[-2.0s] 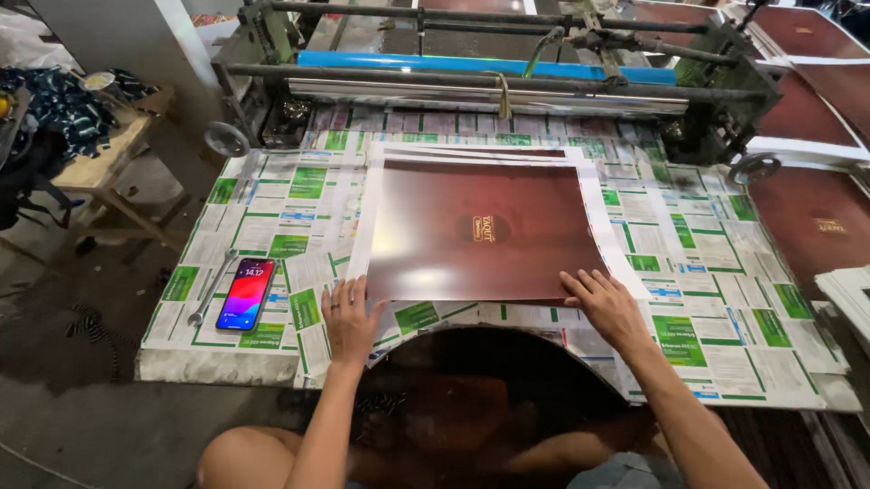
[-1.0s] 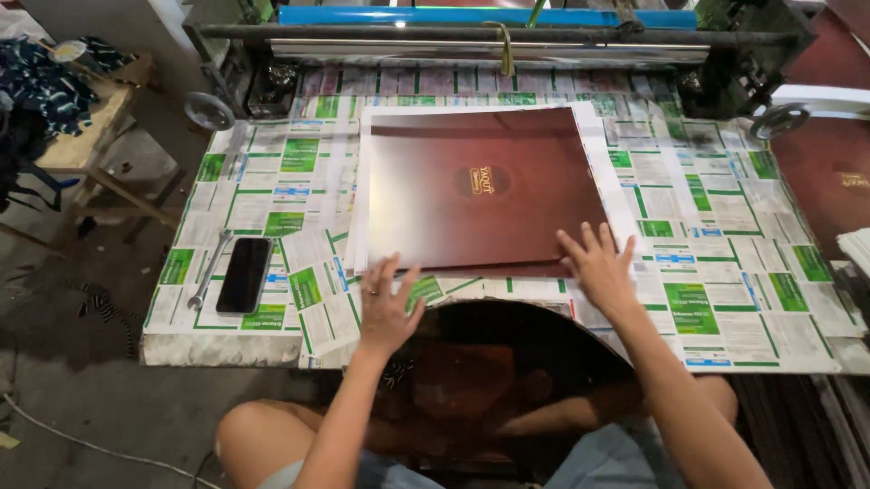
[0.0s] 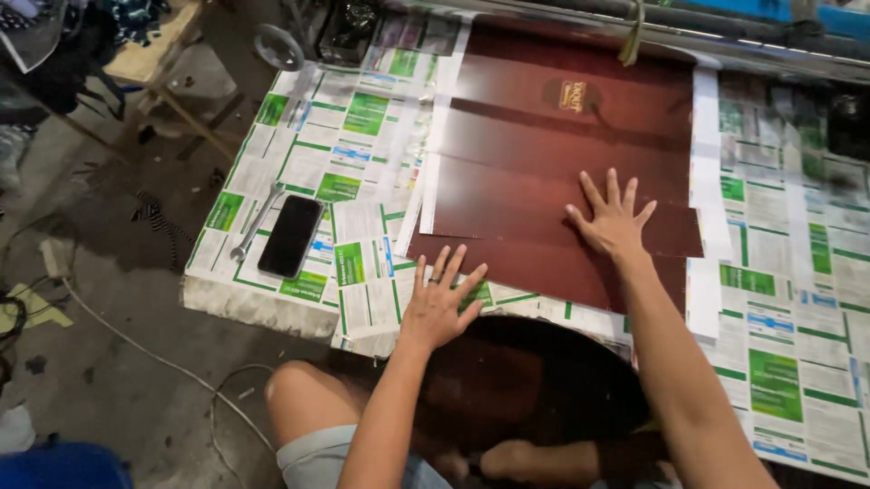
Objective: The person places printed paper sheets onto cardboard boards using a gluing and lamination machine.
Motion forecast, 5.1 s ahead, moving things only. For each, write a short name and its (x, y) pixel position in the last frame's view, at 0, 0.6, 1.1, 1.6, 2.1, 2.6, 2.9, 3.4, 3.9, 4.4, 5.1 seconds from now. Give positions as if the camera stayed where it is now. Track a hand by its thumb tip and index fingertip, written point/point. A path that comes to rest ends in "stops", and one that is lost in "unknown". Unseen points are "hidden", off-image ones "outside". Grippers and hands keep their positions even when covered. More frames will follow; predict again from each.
maroon printed sheet with gold logo: (572, 95) (579, 67) hidden hidden hidden hidden hidden hidden hidden hidden hidden
maroon printed sheet with gold logo: (557, 211) (563, 190) (577, 172) (579, 134) (582, 101) (585, 60) (585, 60) hidden hidden hidden hidden
maroon printed sheet with gold logo: hidden hidden hidden (558, 194) (558, 194) (558, 194) (558, 190) (563, 160) (565, 130) (571, 100) (576, 93)
right hand: (566, 211)/(584, 174) (553, 253)/(591, 217) (553, 276)/(567, 236) (553, 253)/(575, 214) (555, 216)/(581, 176) (527, 260)/(556, 212) (544, 287)/(551, 242) (546, 274)/(556, 238) (555, 249)/(581, 210) (560, 212)/(587, 177) (549, 226)/(581, 198)

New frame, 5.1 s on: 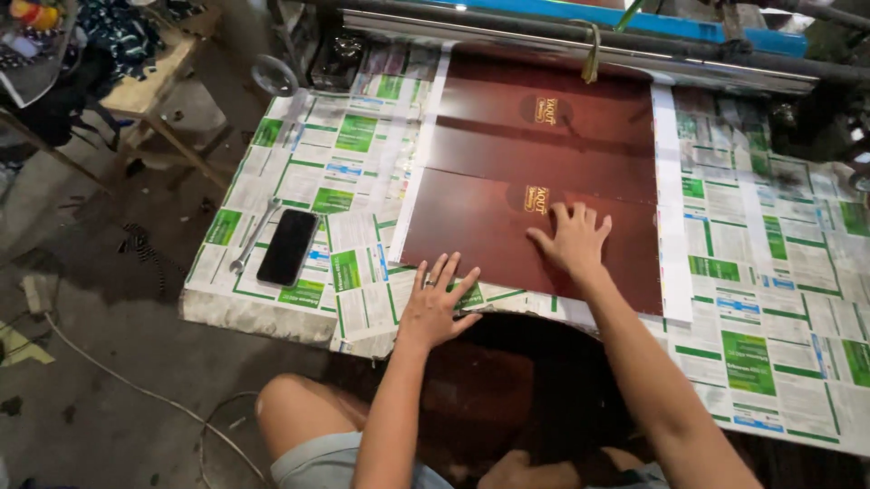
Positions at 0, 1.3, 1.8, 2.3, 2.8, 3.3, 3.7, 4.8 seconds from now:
maroon printed sheet with gold logo: (545, 111) hidden hidden hidden hidden outside hidden hidden
maroon printed sheet with gold logo: (536, 200) (546, 179) (539, 159) (543, 122) (551, 85) stops
maroon printed sheet with gold logo: hidden hidden hidden (534, 201) (534, 201) (538, 202) (543, 178) (548, 113)
left hand: (476, 316)/(476, 269) (476, 313)/(479, 266) (471, 318)/(479, 268) (470, 319)/(478, 268) (468, 316)/(479, 267) (470, 323)/(490, 285) (467, 318)/(477, 269) (461, 321)/(478, 269)
right hand: (530, 234)/(557, 208) (569, 240)/(566, 226) (525, 276)/(544, 238) (543, 230)/(558, 194) (522, 242)/(546, 197) (530, 274)/(535, 247) (538, 277)/(541, 244) (529, 210)/(549, 174)

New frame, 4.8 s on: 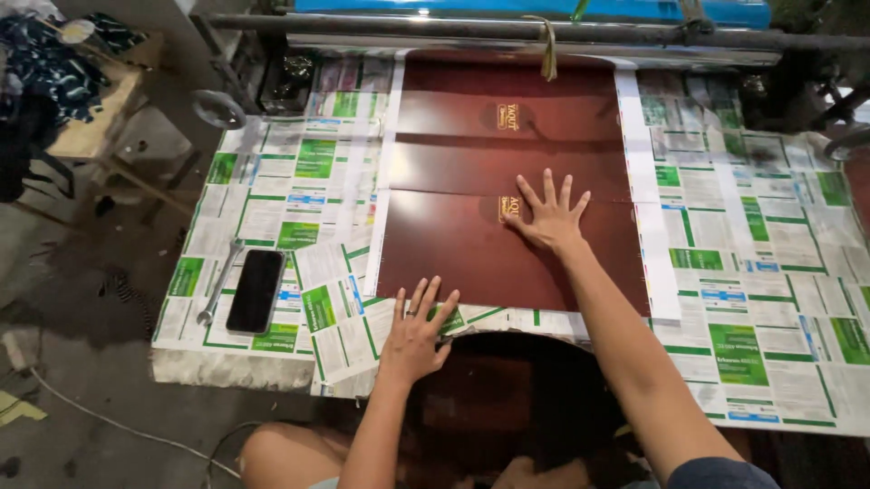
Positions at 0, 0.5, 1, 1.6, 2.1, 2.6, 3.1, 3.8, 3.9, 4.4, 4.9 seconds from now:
maroon printed sheet with gold logo: (507, 117) (511, 110) outside outside outside outside outside outside outside outside hidden
maroon printed sheet with gold logo: (510, 212) (510, 212) (510, 212) (507, 219) (520, 189) (517, 174) (507, 124) (501, 100) (503, 90) outside outside
maroon printed sheet with gold logo: hidden hidden hidden hidden hidden hidden (501, 211) (501, 211) (501, 211) (505, 218) (521, 224)
right hand: (504, 218)/(520, 176) (501, 226)/(524, 184) (503, 225)/(525, 185) (510, 310)/(516, 270) (534, 285)/(525, 252) (507, 281)/(526, 239) (509, 220)/(526, 180) (511, 208)/(533, 171) (506, 205)/(532, 167) (504, 304)/(507, 264) (532, 267)/(524, 251)

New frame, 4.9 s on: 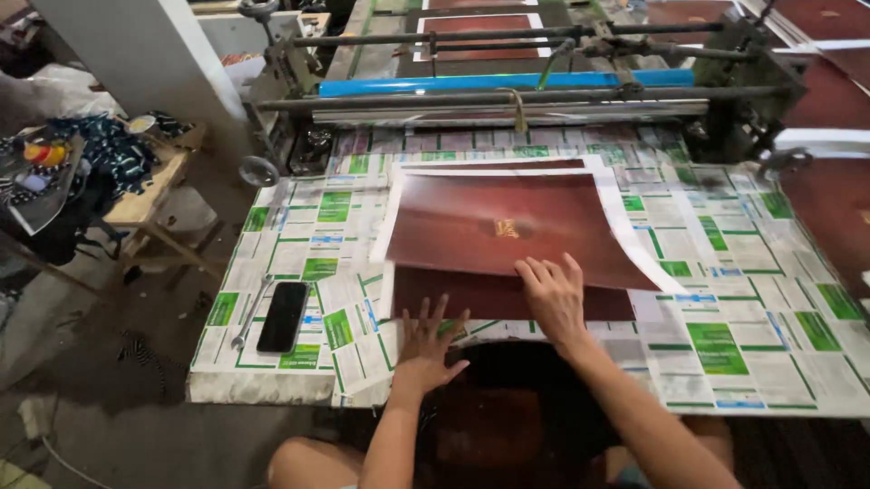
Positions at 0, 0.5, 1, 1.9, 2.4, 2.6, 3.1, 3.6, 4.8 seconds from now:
maroon printed sheet with gold logo: (506, 228) (502, 214) (498, 169) (467, 50) stops
maroon printed sheet with gold logo: hidden hidden (508, 250) (506, 243) (499, 238) (495, 212) (496, 222) (487, 206) (490, 129)
right hand: (525, 280)/(516, 266) (514, 315)/(526, 279) (510, 259)/(523, 225) (508, 327)/(515, 281) (547, 292)/(521, 277) (558, 271)/(527, 257) (529, 294)/(517, 279) (514, 291)/(510, 264) (492, 250)/(508, 215)

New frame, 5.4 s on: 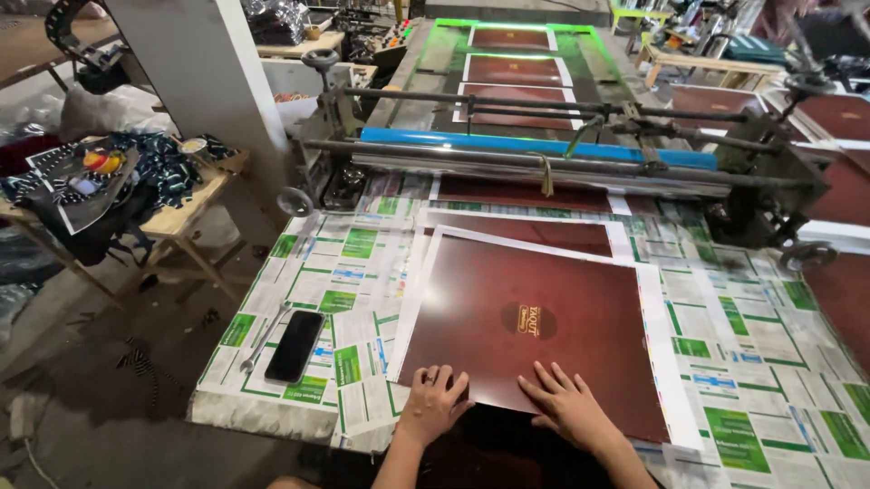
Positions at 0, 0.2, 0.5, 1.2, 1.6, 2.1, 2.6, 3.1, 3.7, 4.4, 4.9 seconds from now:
maroon printed sheet with gold logo: (529, 321) (530, 320) (523, 277) (532, 234) (529, 213) (527, 124) (527, 124) (527, 124) hidden hidden hidden
maroon printed sheet with gold logo: hidden hidden hidden (536, 299) (536, 299) (539, 299) (539, 311) (537, 309) (532, 270) (527, 219) (525, 124)
left hand: (472, 405)/(463, 379) (470, 406)/(475, 375) (470, 425)/(481, 375) (472, 428)/(483, 370) (473, 423)/(484, 369) (472, 421)/(486, 374) (474, 429)/(489, 382) (477, 433)/(496, 387) (470, 429)/(483, 375) (476, 427)/(484, 368) (474, 420)/(483, 365)
right hand: (535, 418)/(521, 375) (551, 392)/(532, 364) (546, 363)/(538, 335) (522, 327)/(542, 294) (523, 303)/(543, 272) (518, 361)/(539, 317) (562, 388)/(545, 364) (555, 409)/(539, 372) (525, 376)/(543, 335) (511, 315)/(532, 286) (505, 306)/(528, 272)

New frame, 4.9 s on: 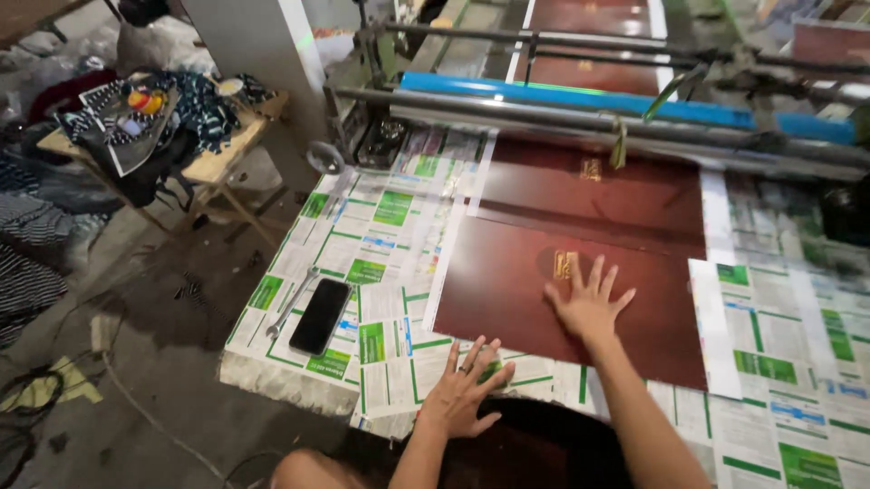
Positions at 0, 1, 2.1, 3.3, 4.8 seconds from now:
maroon printed sheet with gold logo: (565, 266) (578, 320) (590, 214) (606, 189) (606, 189)
left hand: (497, 415)/(512, 360) (498, 419)/(527, 398) (499, 415)/(527, 379) (487, 426)/(510, 391) (471, 386)/(450, 339)
right hand: (545, 290)/(576, 254) (619, 375)/(607, 350) (567, 311)/(590, 277) (557, 451)/(579, 404) (732, 434)/(767, 425)

